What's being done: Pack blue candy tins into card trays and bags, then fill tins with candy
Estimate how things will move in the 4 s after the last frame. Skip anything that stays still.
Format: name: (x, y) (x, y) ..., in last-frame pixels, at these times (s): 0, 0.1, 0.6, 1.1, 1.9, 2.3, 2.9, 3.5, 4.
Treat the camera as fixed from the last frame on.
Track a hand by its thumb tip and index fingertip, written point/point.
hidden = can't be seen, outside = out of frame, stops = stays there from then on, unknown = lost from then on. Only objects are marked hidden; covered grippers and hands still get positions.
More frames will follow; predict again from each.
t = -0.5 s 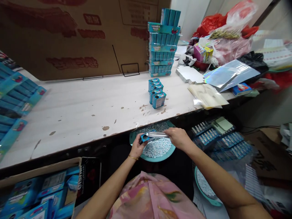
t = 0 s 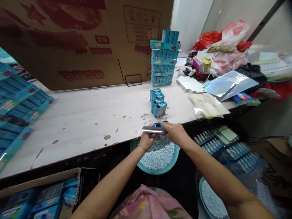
blue candy tin: (159, 126) (159, 126) (163, 115) stops
blue candy tin: hidden hidden hidden (78, 194) (54, 191) (109, 168) (149, 150) (145, 147) (147, 149)
narrow metal scoop: (154, 130) (157, 121) (165, 125) (158, 145) (162, 151) (164, 152) (161, 148) (159, 144) (154, 146)
left hand: (158, 133)/(156, 126) (161, 129)/(158, 120) (47, 180)/(29, 180) (81, 186)/(74, 177) (44, 205)/(44, 193) (102, 174)/(106, 165) (149, 147)/(148, 145) (145, 152)/(143, 146) (148, 153)/(148, 146)
right hand: (164, 132)/(160, 122) (165, 124)/(162, 120) (165, 131)/(164, 124) (162, 150)/(163, 149) (167, 155)/(166, 152) (171, 153)/(167, 150) (161, 150)/(158, 150) (169, 144)/(163, 146) (162, 142)/(160, 143)

